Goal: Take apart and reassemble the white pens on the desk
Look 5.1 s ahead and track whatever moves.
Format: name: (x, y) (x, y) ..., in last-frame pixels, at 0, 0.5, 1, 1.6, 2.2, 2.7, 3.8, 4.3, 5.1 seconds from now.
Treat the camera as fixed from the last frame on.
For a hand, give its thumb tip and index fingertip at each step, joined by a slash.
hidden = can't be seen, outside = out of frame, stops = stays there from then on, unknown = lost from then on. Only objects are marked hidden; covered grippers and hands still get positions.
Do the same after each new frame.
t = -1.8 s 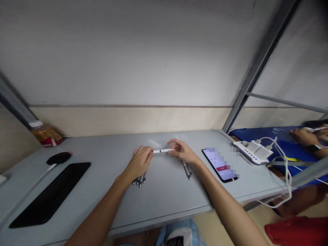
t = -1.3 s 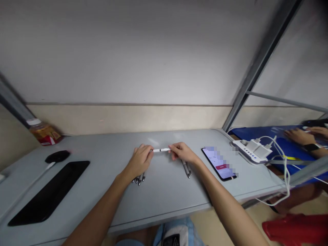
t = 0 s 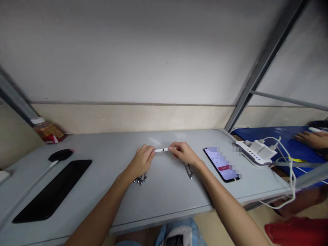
white pen with gray grip: (162, 150) (162, 154) (169, 148) (185, 145) (184, 145) (181, 159) (186, 169) stops
white pen with gray grip: hidden hidden (148, 166) (148, 166) (148, 166) (148, 166) (151, 161) (160, 158) (166, 150)
left hand: (155, 152)/(156, 155) (153, 154)/(155, 159) (159, 155)/(159, 154) (149, 155)/(150, 151) (150, 157)/(152, 150) (150, 157)/(153, 151) (153, 160)/(149, 163) (162, 158)/(161, 160) (158, 154)/(158, 155)
right hand: (169, 149)/(170, 153) (168, 155)/(170, 161) (174, 141)/(172, 142) (183, 135)/(182, 131) (183, 134)/(182, 130) (176, 143)/(177, 143) (178, 152)/(176, 148) (167, 154)/(163, 153) (171, 146)/(173, 154)

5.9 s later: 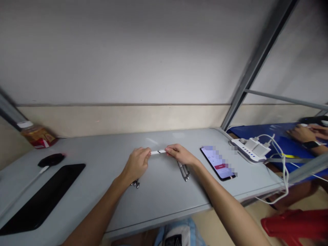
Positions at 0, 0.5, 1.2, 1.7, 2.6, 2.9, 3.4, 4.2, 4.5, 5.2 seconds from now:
left hand: (148, 153)/(149, 159) (151, 153)/(151, 157) (151, 153)/(152, 155) (150, 153)/(150, 158) (148, 153)/(153, 151) (150, 153)/(151, 155) stops
right hand: (165, 149)/(169, 158) (165, 151)/(166, 151) (166, 151)/(165, 149) (168, 152)/(165, 151) (170, 147)/(165, 145) (166, 150)/(161, 146) (164, 151)/(162, 147) (165, 149)/(167, 157) (165, 154)/(164, 153) (164, 154)/(164, 150)

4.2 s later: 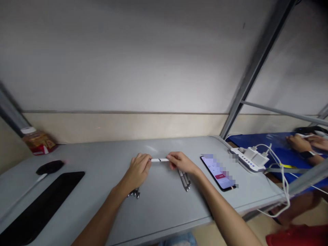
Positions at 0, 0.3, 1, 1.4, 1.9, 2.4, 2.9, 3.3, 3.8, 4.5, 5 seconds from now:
white pen with gray grip: (159, 160) (158, 160) (160, 160) (160, 161) (162, 161) (175, 157) (185, 155) (185, 155) (183, 157) (180, 170) (181, 178)
white pen with gray grip: hidden hidden hidden hidden hidden hidden (139, 184) (139, 184) (143, 182) (143, 182) (146, 180)
left hand: (151, 161)/(152, 164) (150, 162)/(151, 165) (151, 162)/(153, 165) (153, 163)/(154, 167) (148, 162)/(151, 168) (153, 162)/(155, 163) (145, 162)/(149, 160) (144, 165)/(145, 165) (149, 165)/(147, 166) (151, 168)/(152, 166) (152, 168)/(153, 166)
right hand: (167, 158)/(168, 166) (166, 163)/(165, 161) (166, 163)/(165, 158) (166, 161)/(167, 162) (167, 158)/(171, 168) (176, 145)/(174, 148) (181, 143)/(180, 140) (180, 143)/(179, 140) (178, 144)/(176, 143) (168, 160)/(173, 156) (167, 164)/(170, 157)

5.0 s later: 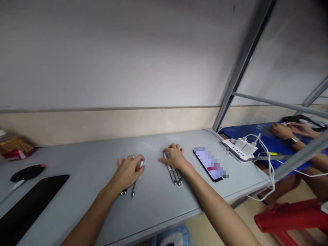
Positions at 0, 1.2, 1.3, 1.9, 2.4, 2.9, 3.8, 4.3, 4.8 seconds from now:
white pen with gray grip: (137, 179) (151, 160) (151, 158) (153, 156) (151, 157) (149, 155) (152, 159) stops
left hand: (143, 166)/(144, 164) (148, 164)/(148, 163) (146, 163)/(146, 162) (144, 160)/(147, 162) (140, 161)/(141, 166) (142, 158)/(142, 165) (145, 161)/(146, 165) stops
right hand: (159, 161)/(163, 153) (155, 159)/(155, 156) (157, 154)/(158, 153) (158, 149)/(162, 161) (157, 153)/(161, 162) (158, 152)/(158, 157) (158, 159)/(156, 159) (158, 159)/(157, 159) (163, 157)/(158, 157)

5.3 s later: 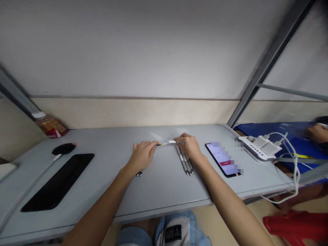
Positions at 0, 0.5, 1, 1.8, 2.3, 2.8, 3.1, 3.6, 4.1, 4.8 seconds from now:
white pen with gray grip: (167, 143) (163, 147) (163, 145) (163, 145) (163, 147) (165, 147) (172, 141) (187, 140) (184, 141) (177, 146)
left hand: (156, 148)/(160, 146) (159, 149)/(160, 153) (158, 148)/(159, 147) (160, 150)/(158, 148) (157, 148)/(157, 152) (155, 148)/(156, 152) (159, 147)/(160, 147) (150, 147)/(151, 146) (147, 147)/(146, 142) (148, 149)/(146, 147)
right hand: (179, 143)/(174, 140) (171, 149)/(167, 147) (169, 146)/(168, 150) (169, 146)/(167, 148) (168, 147)/(166, 144) (170, 144)/(169, 153) (176, 135)/(174, 135) (187, 128)/(186, 125) (183, 130)/(182, 126) (174, 138)/(173, 136)

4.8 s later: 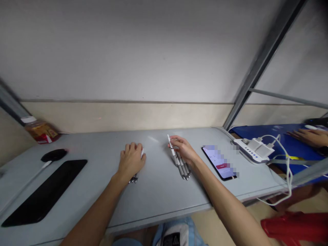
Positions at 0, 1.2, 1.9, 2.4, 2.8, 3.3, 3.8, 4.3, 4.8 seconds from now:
white pen with gray grip: (173, 151) (177, 168) stops
white pen with gray grip: (140, 163) (147, 156) (160, 152) (161, 150) (159, 148) (160, 149) (160, 151) (160, 151) (163, 147)
left hand: (144, 154)/(142, 152) (151, 152)/(148, 156) (158, 156)/(159, 157) (154, 152)/(154, 157) (153, 152)/(152, 156) (153, 152)/(155, 152) (153, 152)/(152, 158) (154, 152)/(153, 156) (153, 152)/(158, 148)
right hand: (171, 142)/(169, 140) (169, 157)/(169, 151) (167, 146)/(170, 154) (168, 144)/(171, 155) (166, 148)/(165, 147) (168, 147)/(167, 150) (169, 152)/(166, 151) (166, 151)/(163, 151) (173, 147)/(169, 146)

